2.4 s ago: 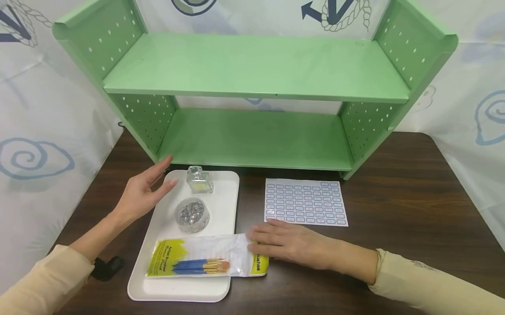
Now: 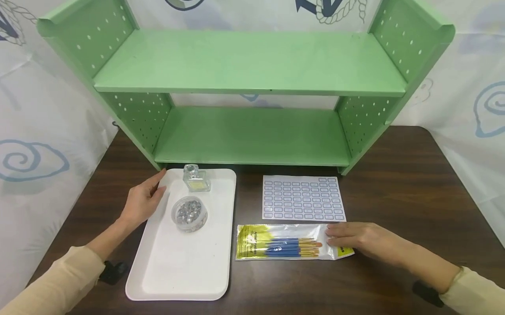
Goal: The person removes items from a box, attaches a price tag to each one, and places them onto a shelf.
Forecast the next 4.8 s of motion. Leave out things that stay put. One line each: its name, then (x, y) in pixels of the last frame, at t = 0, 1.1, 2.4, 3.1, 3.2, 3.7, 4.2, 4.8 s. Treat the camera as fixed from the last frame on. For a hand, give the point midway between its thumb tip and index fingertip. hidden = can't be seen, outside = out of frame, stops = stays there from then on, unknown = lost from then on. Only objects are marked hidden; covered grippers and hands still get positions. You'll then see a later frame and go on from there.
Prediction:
right hand: (330, 242) (339, 243) (332, 190) stops

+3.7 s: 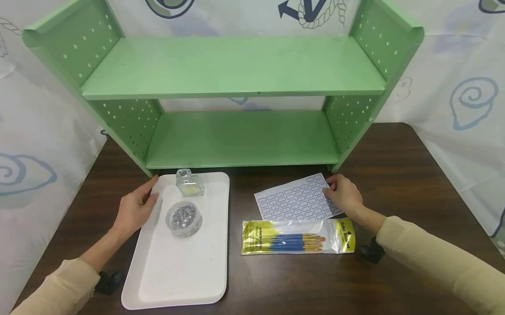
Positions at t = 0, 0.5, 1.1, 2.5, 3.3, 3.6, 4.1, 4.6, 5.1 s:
sheet of blue-bordered labels: (296, 199) (298, 198) (299, 197) (299, 195) (292, 192) (291, 192) (292, 192) (288, 194) (282, 199)
left hand: (151, 185) (151, 185) (148, 183) (250, 184) (246, 179) (245, 180) (245, 172) (271, 166) (291, 172)

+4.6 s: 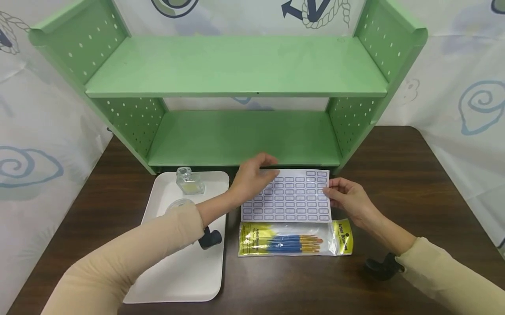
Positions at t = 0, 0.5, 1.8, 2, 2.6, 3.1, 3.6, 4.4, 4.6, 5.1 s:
sheet of blue-bordered labels: (286, 195) (279, 200) (276, 208) stops
left hand: (271, 167) (291, 174) (289, 181) stops
right hand: (317, 189) (312, 192) (308, 195) stops

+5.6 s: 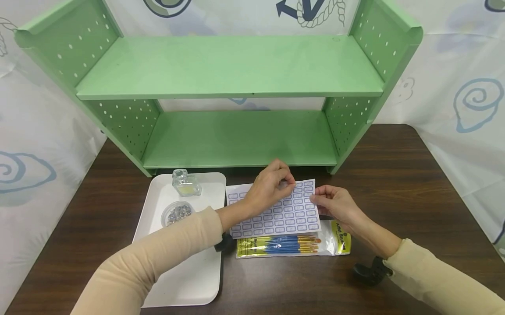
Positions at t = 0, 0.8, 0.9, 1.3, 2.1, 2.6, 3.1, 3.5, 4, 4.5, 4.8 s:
sheet of blue-bordered labels: (273, 208) (285, 198) (287, 197) stops
small price tag sticker: (297, 185) (296, 186) (293, 188) (286, 194) (285, 209) (288, 217) (287, 221) (288, 222) (287, 225) (287, 227) (286, 229)
left hand: (286, 186) (282, 186) (280, 188) (273, 194) (273, 208) (276, 215) (275, 219) (276, 220) (275, 224) (274, 228) (274, 230)
right hand: (305, 197) (314, 191) (317, 190) (322, 185) (291, 205) (288, 215) (288, 220) (288, 222) (286, 224) (285, 226) (285, 228)

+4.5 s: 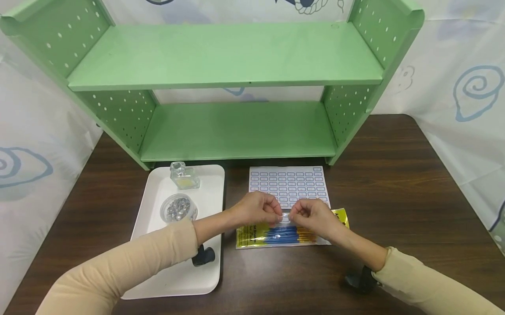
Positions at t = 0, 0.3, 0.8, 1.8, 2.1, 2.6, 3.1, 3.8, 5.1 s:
small price tag sticker: (286, 219) (285, 221) (284, 225) (283, 231) stops
left hand: (273, 219) (273, 222) (272, 227) (271, 231) (270, 230) (264, 213) (211, 159) (68, 114) (105, 114)
right hand: (284, 218) (284, 220) (283, 223) (283, 229) (283, 230) (281, 230) (282, 229) (280, 225) (279, 224)

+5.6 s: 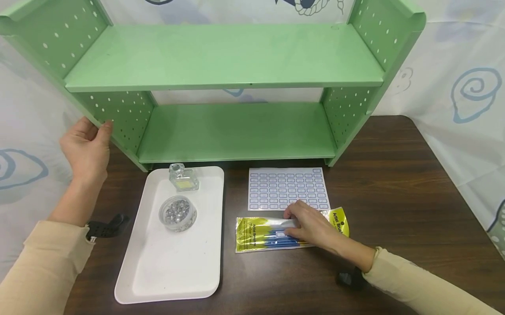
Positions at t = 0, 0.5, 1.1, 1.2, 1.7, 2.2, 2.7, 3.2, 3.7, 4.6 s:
yellow and clear pack of paintbrushes: (292, 231) (292, 231) (292, 231) (292, 231) (292, 232) (293, 230) (295, 223) (297, 216) (300, 204) (287, 156)
small price tag sticker: (280, 234) (280, 234) (281, 234) (281, 234) (281, 236) (282, 234) (284, 226) (285, 219) (288, 209) (275, 160)
right hand: (278, 227) (279, 229) (278, 231) (278, 231) (278, 232) (279, 230) (283, 222) (284, 216) (288, 205) (276, 154)

